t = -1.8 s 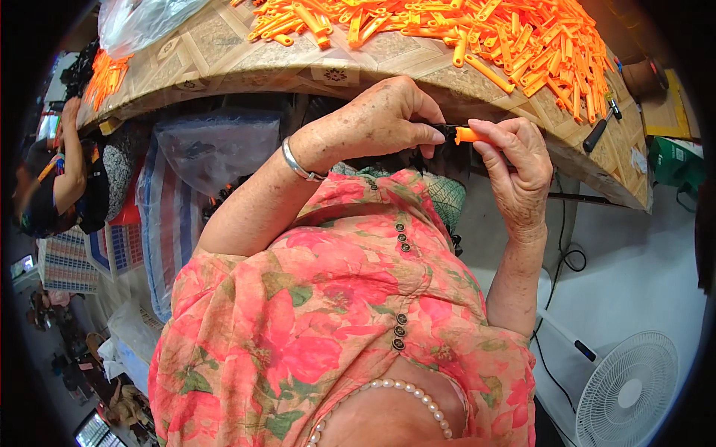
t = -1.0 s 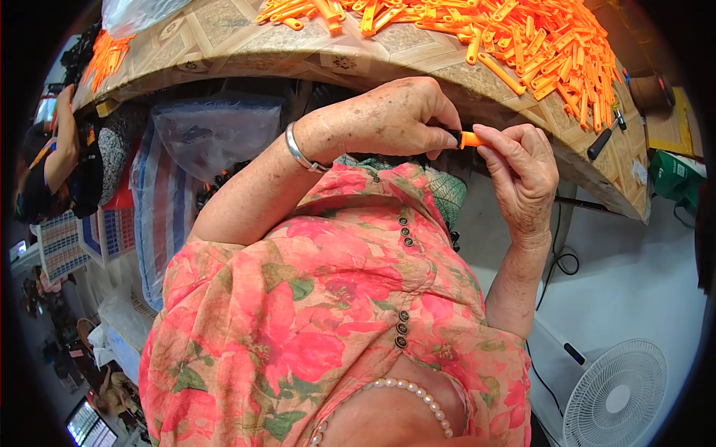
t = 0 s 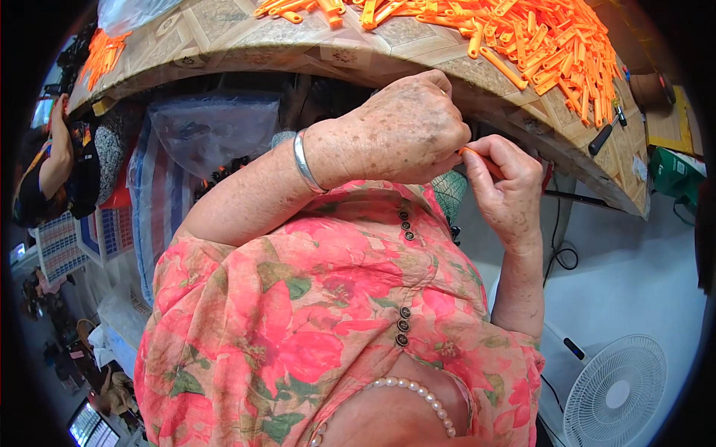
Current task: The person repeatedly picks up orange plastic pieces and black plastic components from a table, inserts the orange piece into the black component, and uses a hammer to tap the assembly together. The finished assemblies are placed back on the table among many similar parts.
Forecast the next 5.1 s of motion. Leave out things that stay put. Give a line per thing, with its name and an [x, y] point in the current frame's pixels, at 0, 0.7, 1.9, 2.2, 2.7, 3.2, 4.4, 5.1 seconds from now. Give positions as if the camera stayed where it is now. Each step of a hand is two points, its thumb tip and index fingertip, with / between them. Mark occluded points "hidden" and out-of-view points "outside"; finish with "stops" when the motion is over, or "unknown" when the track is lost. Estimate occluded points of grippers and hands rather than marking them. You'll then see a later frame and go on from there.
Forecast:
small hammer with black grip: [606, 132] [606, 132] [605, 128] [622, 137] [459, 90] [448, 89] [442, 94] [440, 92]
black plastic pasta server: [453, 131] [455, 136] [401, 101] [390, 95] [386, 104] [380, 108] [387, 102] [386, 103]
orange plastic handle half: [487, 164] [503, 157] [411, 55] [422, 47] [417, 53] [406, 56] [417, 38] [416, 36]
left hand: [447, 157]/[437, 144] [450, 153]/[453, 139] [398, 75]/[401, 88] [415, 65]/[418, 84] [414, 62]/[419, 82] [401, 69]/[410, 81] [406, 67]/[412, 76] [404, 67]/[411, 75]
right hand: [466, 155]/[471, 156] [479, 149]/[485, 141] [593, 126]/[607, 122] [615, 151]/[622, 137] [477, 144]/[477, 95] [467, 141]/[463, 92] [463, 147]/[457, 100] [460, 142]/[456, 94]

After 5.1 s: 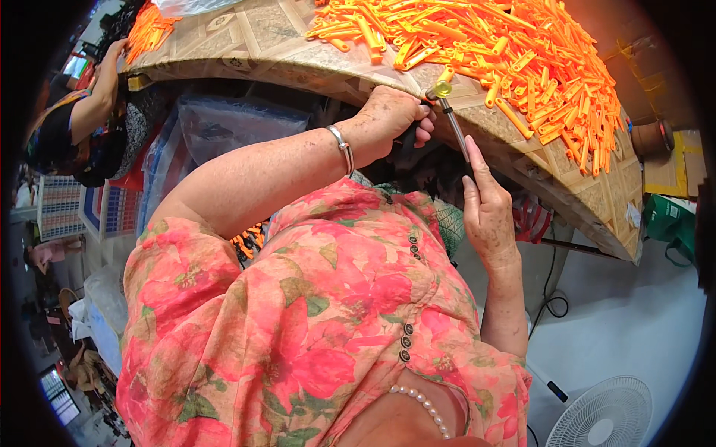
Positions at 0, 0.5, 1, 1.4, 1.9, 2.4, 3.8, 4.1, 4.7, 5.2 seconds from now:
small hammer with black grip: [458, 132] [469, 127] [456, 130] [460, 125] [453, 122] [471, 128] [604, 188] stops
black plastic pasta server: [408, 136] [409, 137] [407, 136] [406, 135] [408, 132] [405, 134] [477, 145] [466, 120] [444, 75] [407, 75]
orange plastic handle half: [443, 79] [438, 84] [439, 79] [436, 83] [440, 74] [435, 80] [530, 150] [513, 174] [462, 155] [456, 137]
left hand: [429, 106]/[434, 114] [427, 105]/[433, 114] [426, 104]/[433, 112] [427, 104]/[433, 112] [427, 101]/[433, 111] [424, 104]/[429, 111] [489, 161]/[491, 140] [471, 162]/[491, 145] [458, 125]/[444, 74] [430, 101]/[441, 99]
right hand: [469, 178]/[471, 135] [477, 177]/[486, 131] [465, 177]/[469, 132] [469, 176]/[477, 133] [467, 174]/[467, 131] [467, 177]/[477, 135] [586, 178]/[606, 180] [545, 171]/[496, 167] [470, 163]/[456, 145] [517, 119]/[526, 112]

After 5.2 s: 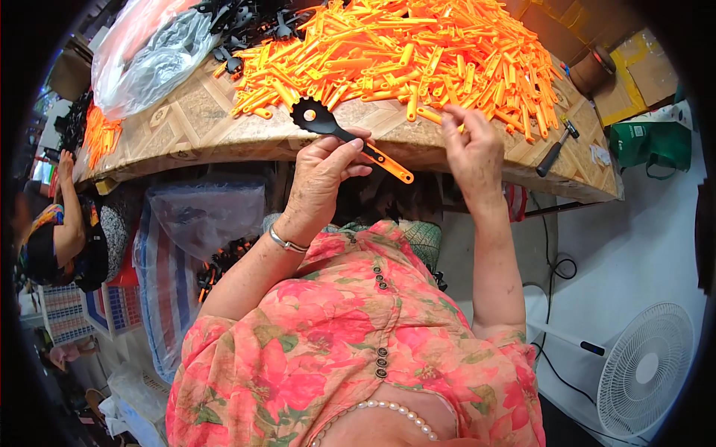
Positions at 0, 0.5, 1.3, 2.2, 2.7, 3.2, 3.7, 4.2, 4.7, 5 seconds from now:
black plastic pasta server: [327, 125] [321, 129] [319, 134] [323, 132] [324, 134] [336, 136] [341, 139] [335, 138] [336, 140] [347, 198]
orange plastic handle half: [389, 164] [385, 155] [384, 161] [386, 156] [378, 148] hidden hidden hidden hidden [407, 171]
orange plastic handle half: hidden hidden hidden [417, 125] [388, 151] [392, 155] [393, 154] [408, 168] [390, 178] [424, 177]
left hand: [353, 142]/[365, 135] [349, 139]/[361, 132] [348, 144]/[359, 139] [354, 142]/[364, 137] [356, 143]/[367, 138] [367, 146]/[379, 141] [374, 151]/[383, 143] [381, 159]/[387, 146] [376, 168]/[382, 155] [350, 143]/[389, 149]
right hand: [443, 123]/[450, 111] [465, 103]/[468, 100] [474, 92]/[466, 83] [424, 133]/[420, 119] [395, 160]/[386, 142] [397, 159]/[394, 144] [400, 163]/[396, 145] [402, 175]/[400, 164] [388, 182]/[388, 179] [423, 176]/[419, 165]

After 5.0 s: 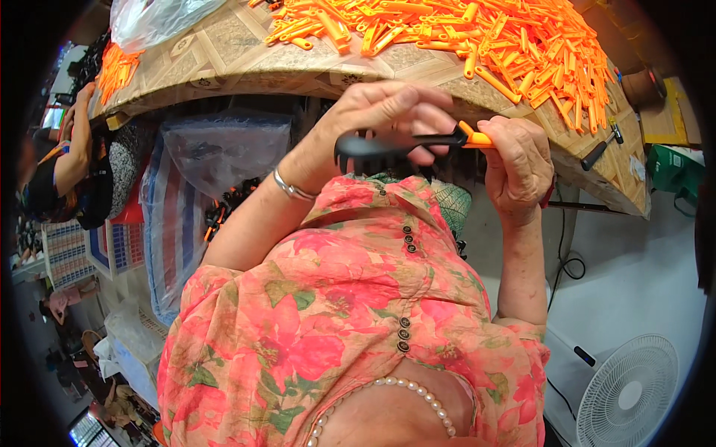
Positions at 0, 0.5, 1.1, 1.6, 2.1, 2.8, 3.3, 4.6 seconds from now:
small hammer with black grip: [602, 148] [602, 148] [614, 154] [456, 109] [462, 87] [453, 105] [461, 91] [604, 152]
black plastic pasta server: [392, 144] [386, 158] [392, 128] [394, 121] [394, 123] [397, 122] [398, 123] [412, 129]
orange plastic handle half: [481, 139] [447, 115] [425, 75] [422, 69] [422, 69] [422, 61] [416, 64] [453, 60]
left hand: [410, 82]/[447, 100] [423, 130]/[443, 137] [409, 98]/[423, 104] [409, 92]/[421, 101] [409, 93]/[420, 103] [409, 90]/[421, 100] [409, 88]/[421, 98] [433, 97]/[449, 98]
right hand: [478, 137]/[479, 124] [472, 119]/[457, 96] [606, 155]/[613, 146] [472, 142]/[468, 102] [471, 126]/[471, 79] [467, 142]/[463, 98] [460, 138]/[458, 93] [593, 152]/[606, 140]

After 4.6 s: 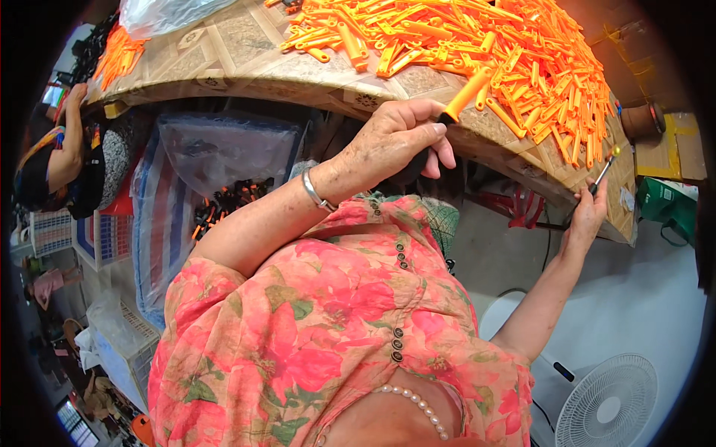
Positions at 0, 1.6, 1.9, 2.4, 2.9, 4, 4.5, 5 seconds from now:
black plastic pasta server: [421, 156] [227, 209] hidden hidden hidden hidden hidden hidden
orange plastic handle half: [468, 93] [246, 179] hidden hidden hidden hidden hidden hidden
black plastic pasta server: hidden hidden hidden hidden hidden outside [434, 60] [435, 98]
left hand: [445, 128]/[459, 128] [242, 197]/[240, 201] [235, 161]/[237, 153] [348, 4]/outside [363, 11]/[369, 8] outside [391, 37]/[405, 48] [461, 112]/[470, 108]
right hand: [586, 183]/[600, 172] [417, 155]/[416, 146] [403, 160]/[398, 157] [426, 176]/[420, 173] [428, 171]/[423, 168] [467, 130]/[463, 125] [490, 114]/[490, 91] [487, 124]/[474, 117]

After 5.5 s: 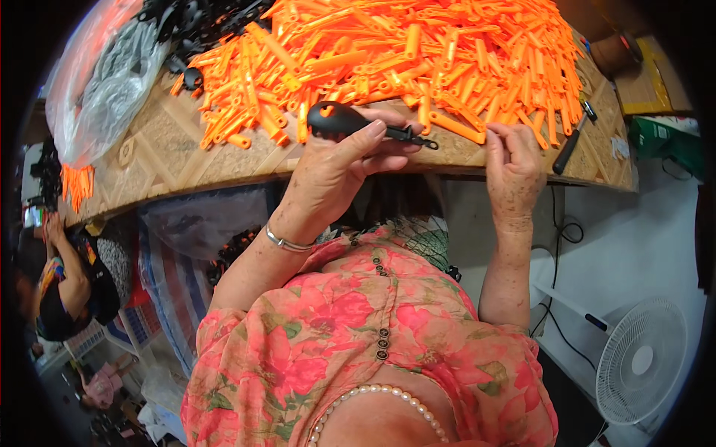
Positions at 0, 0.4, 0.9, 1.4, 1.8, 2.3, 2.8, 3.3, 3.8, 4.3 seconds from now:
black plastic pasta server: [358, 125] [362, 122] [349, 116] [357, 113] [352, 115] [350, 120] [356, 120] [365, 108] [357, 165] [387, 180]
orange plastic handle half: hidden [428, 108] [417, 132] [437, 145] [444, 150] [439, 153] [443, 158] [436, 174] [443, 192] [414, 185]
left hand: [377, 122]/[398, 118] [398, 128]/[402, 109] [395, 133]/[400, 112] [400, 145]/[407, 127] [402, 145]/[409, 120] [402, 149]/[407, 126] [410, 158]/[413, 134] [404, 160]/[407, 128] [299, 114]/[362, 117] [386, 193]/[390, 179]
right hand: [492, 135]/[494, 126] [433, 138]/[437, 132] [422, 144]/[410, 130] [427, 151]/[419, 135] [427, 148]/[431, 136] [421, 152]/[429, 139] [420, 152]/[429, 141] [412, 161]/[424, 163] [422, 194]/[435, 193] [408, 190]/[405, 168]

